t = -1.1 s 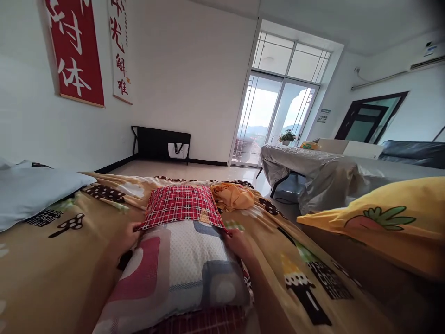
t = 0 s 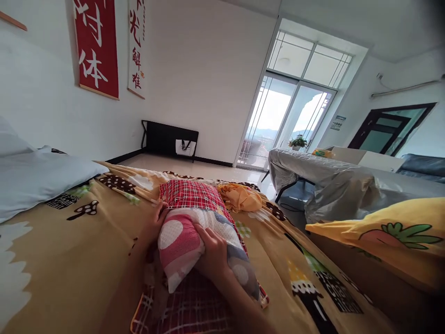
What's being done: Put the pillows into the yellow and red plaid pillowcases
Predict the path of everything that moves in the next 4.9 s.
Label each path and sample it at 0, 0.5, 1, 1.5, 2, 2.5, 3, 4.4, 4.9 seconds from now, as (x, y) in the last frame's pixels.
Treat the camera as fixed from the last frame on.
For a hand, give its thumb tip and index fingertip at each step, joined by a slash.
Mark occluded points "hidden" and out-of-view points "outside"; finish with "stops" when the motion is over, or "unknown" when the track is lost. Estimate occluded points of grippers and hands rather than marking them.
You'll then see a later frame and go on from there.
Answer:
red plaid pillowcase: (193, 199) (194, 199) (195, 201) (192, 200) (189, 197) (190, 201) (192, 205) (200, 199) (206, 208)
white, pink and grey patterned pillow: (197, 239) (199, 237) (194, 242) (192, 243) (187, 250) (187, 255) (187, 250) (206, 238) (204, 242)
left hand: (168, 209)/(168, 209) (174, 212)/(173, 215) (164, 220)/(163, 224) (180, 217)/(186, 208) (191, 215)/(199, 204) (197, 219)/(203, 220) (209, 230)/(213, 233) (196, 211)/(197, 218) (225, 238)/(229, 239)
right hand: (193, 249)/(190, 227) (188, 236)/(184, 226) (224, 230)/(229, 225) (204, 243)/(210, 219) (201, 243)/(193, 232) (198, 244)/(194, 232) (209, 236)/(204, 231) (212, 236)/(208, 221) unknown

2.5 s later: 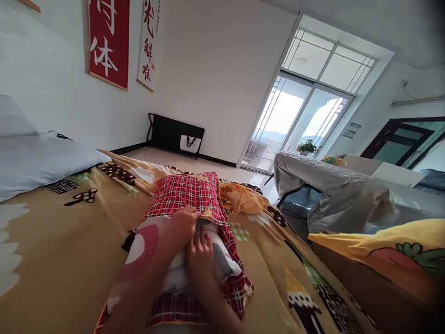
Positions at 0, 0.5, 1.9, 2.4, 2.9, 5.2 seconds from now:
red plaid pillowcase: (188, 198) (189, 202) (198, 197) (203, 206) (193, 211) (190, 212)
white, pink and grey patterned pillow: (181, 252) (181, 248) (201, 237) (199, 242) (196, 247) (183, 255)
left hand: (194, 217)/(200, 219) (205, 230)/(209, 233) (193, 209)/(193, 216) (221, 241)/(225, 242) (186, 232)/(187, 226) (165, 231)/(171, 220)
right hand: (192, 243)/(189, 231) (205, 236)/(200, 230) (208, 236)/(205, 221) unknown

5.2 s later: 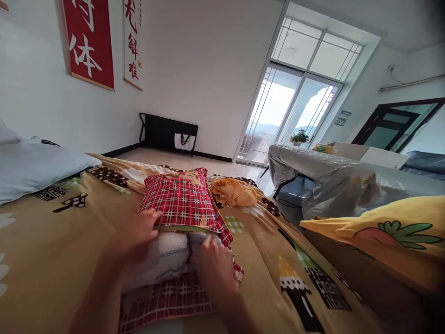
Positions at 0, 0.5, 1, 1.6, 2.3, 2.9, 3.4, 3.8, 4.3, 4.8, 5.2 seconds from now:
red plaid pillowcase: (181, 209) (180, 204) (182, 194) (188, 194) (185, 203) (181, 202) (179, 202) (177, 213) (185, 207) (182, 199) (185, 240)
white, pink and grey patterned pillow: (177, 250) (184, 236) (191, 219) (198, 222) (189, 231) (188, 240) (176, 239) (178, 241) (180, 243) (182, 223) (192, 205)
left hand: (155, 228)/(162, 218) (157, 217)/(155, 218) (168, 206)/(162, 215) (182, 208)/(176, 216) (154, 217)/(158, 213) (189, 218)/(192, 215) (191, 215)/(193, 216) (208, 229)/(212, 232) (179, 219)/(184, 217) (141, 214)/(150, 211) (151, 212)/(159, 202)
right hand: (197, 257)/(201, 241) (158, 260)/(149, 243) (184, 234)/(187, 210) (188, 236)/(184, 223) (177, 257)/(181, 256) (204, 248)/(205, 241) (185, 247)/(187, 234) unknown

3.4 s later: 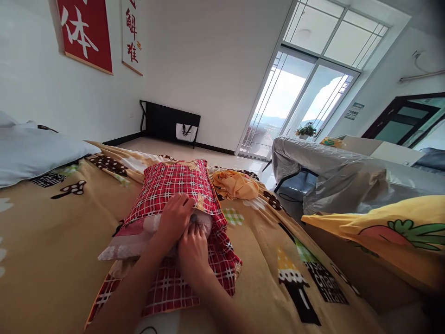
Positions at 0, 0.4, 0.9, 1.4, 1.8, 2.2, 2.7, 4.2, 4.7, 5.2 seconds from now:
red plaid pillowcase: (178, 193) (176, 204) (184, 198) (181, 190) (183, 231) (182, 234) (179, 239) (184, 203) (180, 226) (184, 221)
white, pink and grey patterned pillow: (174, 230) (176, 232) (178, 234) (180, 215) (191, 196) (195, 200) (195, 201) (191, 202) stops
left hand: (190, 206)/(192, 208) (207, 221)/(211, 225) (178, 211)/(183, 209) (138, 204)/(147, 201) (148, 202)/(157, 192) (173, 200)/(181, 183) (172, 201)/(181, 185) (192, 220)/(189, 235) (162, 193)/(144, 211) (165, 200)/(152, 216)

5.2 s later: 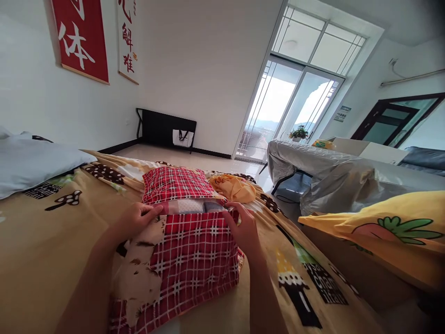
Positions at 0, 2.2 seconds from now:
left hand: (163, 207)/(150, 224) (154, 209)/(153, 211)
right hand: (224, 211)/(225, 208) (225, 214)/(219, 217)

